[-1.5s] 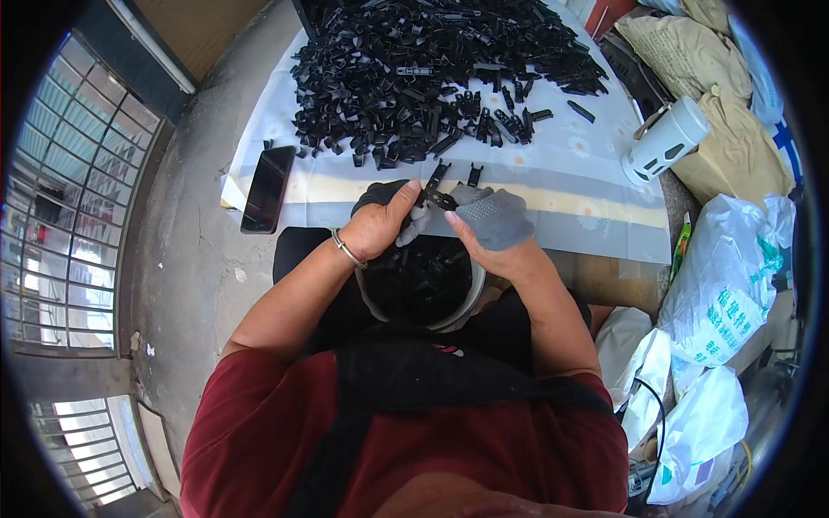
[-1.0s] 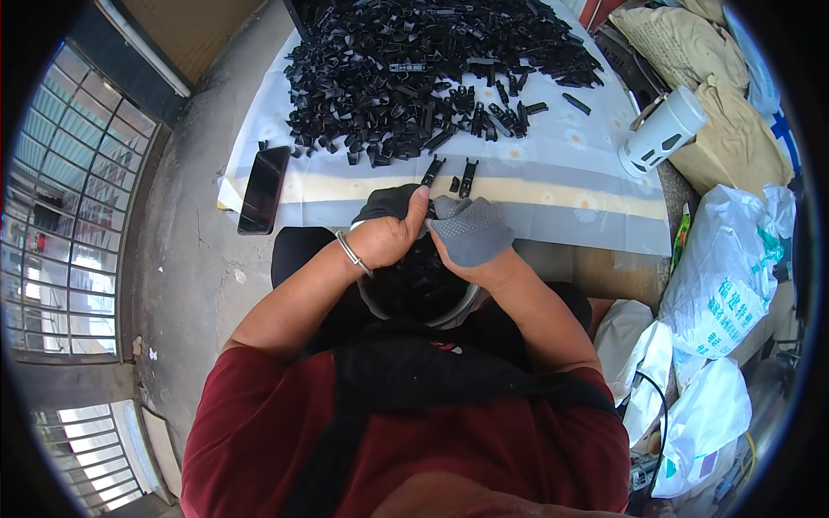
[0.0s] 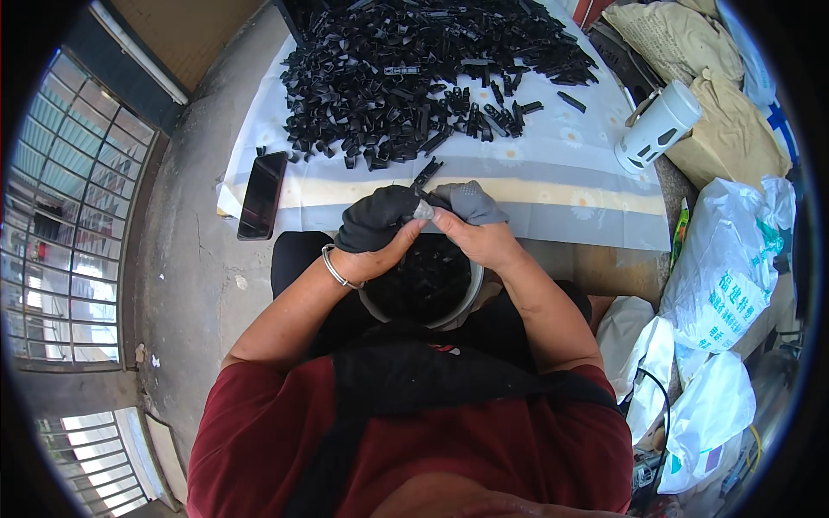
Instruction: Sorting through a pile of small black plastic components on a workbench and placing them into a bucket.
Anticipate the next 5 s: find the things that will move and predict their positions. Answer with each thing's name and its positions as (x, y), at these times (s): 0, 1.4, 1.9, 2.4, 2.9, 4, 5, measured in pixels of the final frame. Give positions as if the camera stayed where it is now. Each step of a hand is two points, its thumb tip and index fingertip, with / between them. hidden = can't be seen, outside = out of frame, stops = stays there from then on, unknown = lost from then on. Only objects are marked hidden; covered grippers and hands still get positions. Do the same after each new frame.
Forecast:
long black plastic clip piece: (438, 201) (415, 215) hidden hidden hidden hidden hidden
long black plastic clip piece: (426, 174) (426, 174) (423, 177) (423, 175) (427, 196) hidden hidden
long black plastic clip piece: (435, 140) (435, 140) (435, 140) (435, 140) (435, 140) (435, 140) (434, 172)
left hand: (420, 219)/(422, 208) (402, 195)/(403, 213) (379, 188)/(363, 187) (382, 190)/(382, 173) (406, 220)/(399, 196) (386, 212)/(384, 227) (389, 194)/(394, 198)
right hand: (432, 211)/(428, 195) (425, 228)/(427, 209) (438, 202)/(434, 188) (423, 190)/(430, 175) (412, 212)/(419, 203) (395, 238)/(400, 221) (452, 185)/(455, 171)

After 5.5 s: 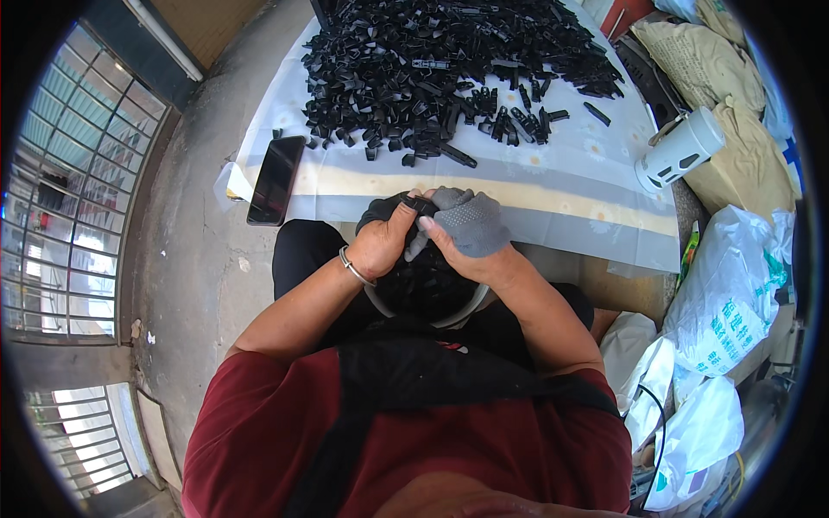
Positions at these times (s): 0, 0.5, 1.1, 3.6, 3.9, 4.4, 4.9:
long black plastic clip piece: hidden hidden hidden (470, 175) (466, 167) (480, 170) (497, 173)
left hand: (413, 194)/(429, 212) (414, 189)/(420, 209) (413, 163)/(411, 152) (398, 164)/(405, 155) (394, 175)/(396, 162) (392, 183)/(390, 174) (415, 202)/(425, 195)
right hand: (428, 219)/(431, 203) (441, 230)/(452, 210) (454, 164)/(456, 144) (491, 178)/(493, 164) (475, 182)/(476, 168) (522, 114)/(530, 117) (491, 189)/(496, 169)

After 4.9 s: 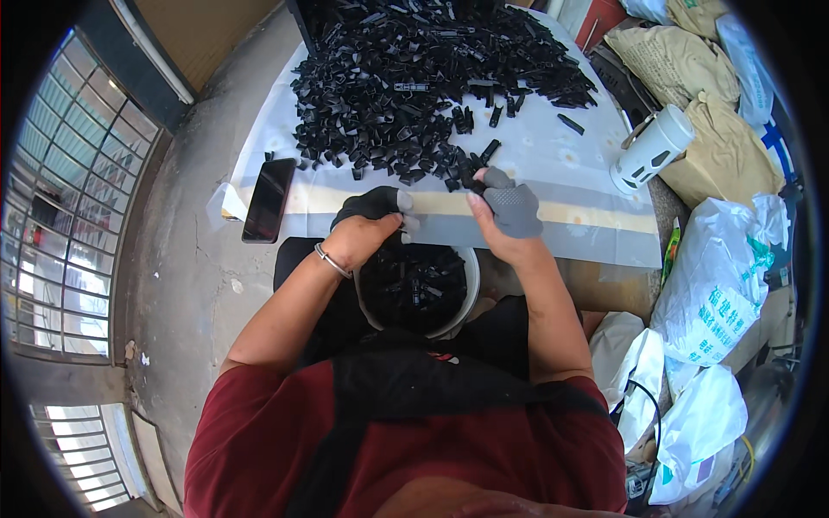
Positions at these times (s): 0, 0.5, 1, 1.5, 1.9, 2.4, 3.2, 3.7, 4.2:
long black plastic clip piece: (474, 185) (420, 231) (424, 232) (416, 239) hidden hidden hidden hidden hidden
long black plastic clip piece: hidden hidden hidden hidden hidden (493, 177) (423, 219) (427, 220) (423, 226)
left hand: (399, 217)/(408, 211) (413, 222)/(416, 230) (416, 213)/(416, 224) (406, 224)/(404, 238) (403, 185)/(395, 173) (388, 184)/(395, 171) (414, 229)/(419, 227) (400, 207)/(408, 226) (405, 204)/(404, 226)
right hand: (469, 200)/(473, 181) (422, 244)/(426, 222) (429, 242)/(433, 227) (418, 251)/(420, 227) (479, 172)/(488, 169) (506, 189)/(512, 182) (422, 240)/(426, 220) (438, 235)/(438, 215) (434, 240)/(436, 222)

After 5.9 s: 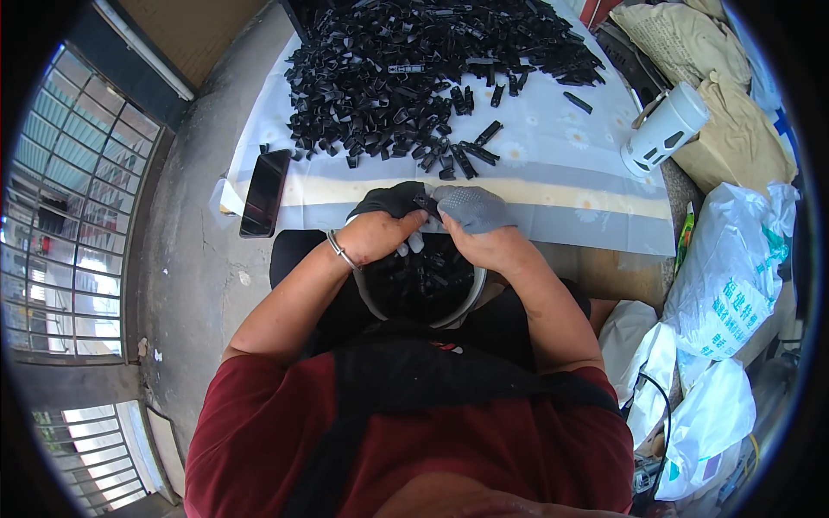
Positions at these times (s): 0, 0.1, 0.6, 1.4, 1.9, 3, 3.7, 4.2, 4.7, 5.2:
long black plastic clip piece: (464, 162) (464, 162) (464, 162) (464, 162) (465, 163) (436, 192) hidden hidden hidden hidden
long black plastic clip piece: (481, 153) (481, 153) (481, 153) (481, 153) (481, 153) (481, 153) (481, 153) (476, 153) (417, 230) (413, 205)
left hand: (422, 215)/(428, 199) (419, 221)/(427, 205) (411, 192)/(428, 203) (412, 214)/(402, 224) (444, 178)/(444, 170) (406, 183)/(420, 208) (420, 205)/(404, 207) (435, 182)/(430, 168) (421, 239)/(431, 199) (401, 183)/(410, 205)
right hand: (436, 217)/(437, 202) (431, 215)/(430, 198) (419, 217)/(424, 194) (423, 235)/(432, 216) (480, 179)/(481, 171) (437, 209)/(447, 198) (456, 203)/(462, 197) (479, 169)/(484, 154) (422, 243)/(418, 220) (434, 220)/(440, 200)

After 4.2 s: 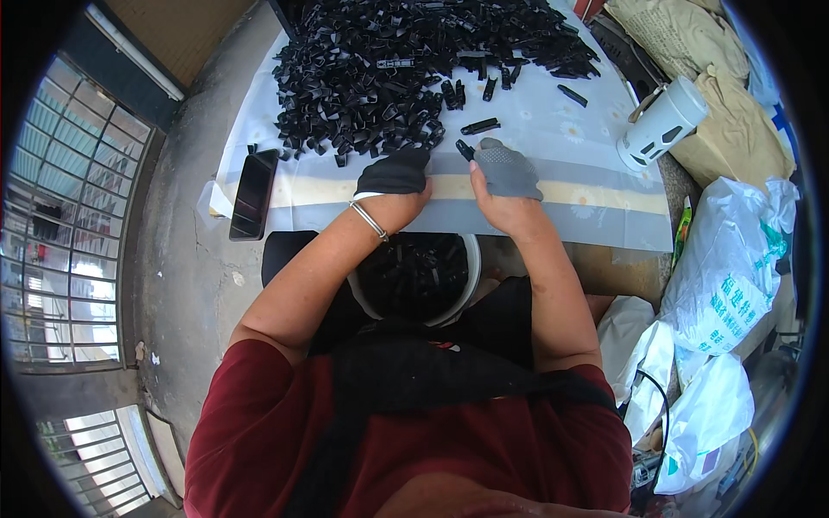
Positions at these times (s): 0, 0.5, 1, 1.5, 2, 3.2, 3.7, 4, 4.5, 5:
long black plastic clip piece: (466, 152) (413, 232) (409, 208) (406, 220) hidden hidden hidden hidden hidden hidden
long black plastic clip piece: (481, 126) (481, 126) (481, 126) (481, 126) (481, 126) (481, 126) (481, 126) (478, 125) (471, 141) (413, 199)
long black plastic clip piece: hidden hidden hidden hidden hidden (415, 203) (404, 221) hidden hidden hidden
small curved black plastic piece: hidden hidden hidden hidden hidden (442, 156) (442, 156) (442, 156) (427, 167) (411, 180)
left hand: (427, 179)/(422, 165) (413, 239)/(422, 198) (391, 183)/(401, 204) (402, 198)/(402, 213) (411, 153)/(410, 139) (389, 182)/(395, 206) (394, 204)/(393, 222) (408, 191)/(404, 173) (423, 162)/(430, 151) (403, 210)/(410, 218)
right hand: (472, 166)/(477, 150) (414, 244)/(409, 220) (425, 219)/(432, 198) (406, 229)/(413, 212) (431, 162)/(436, 154) (422, 218)/(430, 199) (400, 233)/(400, 221) (481, 146)/(480, 130) (483, 155)/(482, 141) (417, 206)/(425, 183)

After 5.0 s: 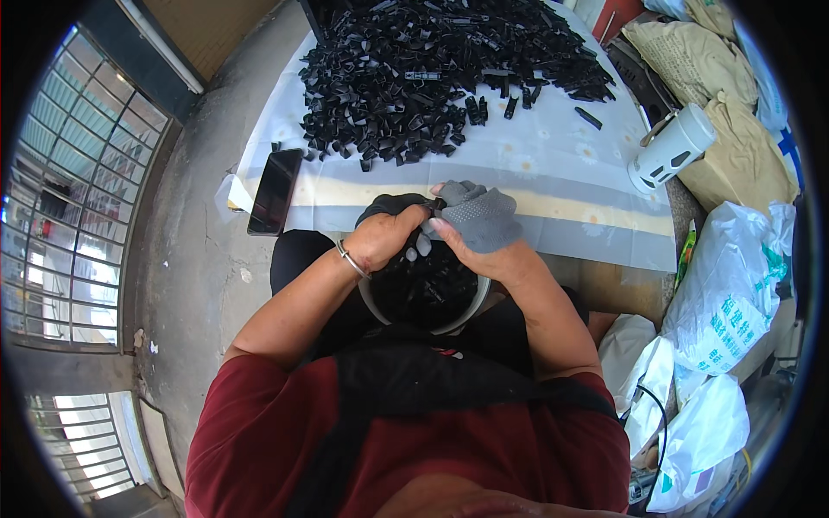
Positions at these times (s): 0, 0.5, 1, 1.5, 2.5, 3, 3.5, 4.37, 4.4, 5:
long black plastic clip piece: (437, 206) (439, 206) (420, 220) hidden hidden hidden hidden hidden hidden hidden
small curved black plastic piece: (435, 189) (418, 201) hidden hidden hidden hidden hidden hidden hidden hidden
long black plastic clip piece: hidden hidden hidden hidden (419, 200) (420, 198) (411, 229) hidden hidden hidden
long black plastic clip piece: hidden hidden hidden hidden hidden hidden hidden (504, 146) (500, 146) (448, 166)
left hand: (423, 217)/(429, 226) (407, 187)/(417, 209) (412, 208)/(407, 220) (404, 172)/(400, 156) (415, 186)/(411, 196) (397, 176)/(400, 200) (409, 215)/(398, 216) (405, 180)/(397, 167) (405, 182)/(398, 170) (444, 187)/(444, 174)
right hand: (439, 214)/(447, 192) (446, 219)/(451, 197) (423, 230)/(433, 220) (439, 158)/(444, 148) (416, 213)/(421, 183) (430, 216)/(434, 198) (418, 229)/(423, 220) (501, 155)/(509, 141) (500, 155)/(508, 140) (450, 176)/(450, 162)

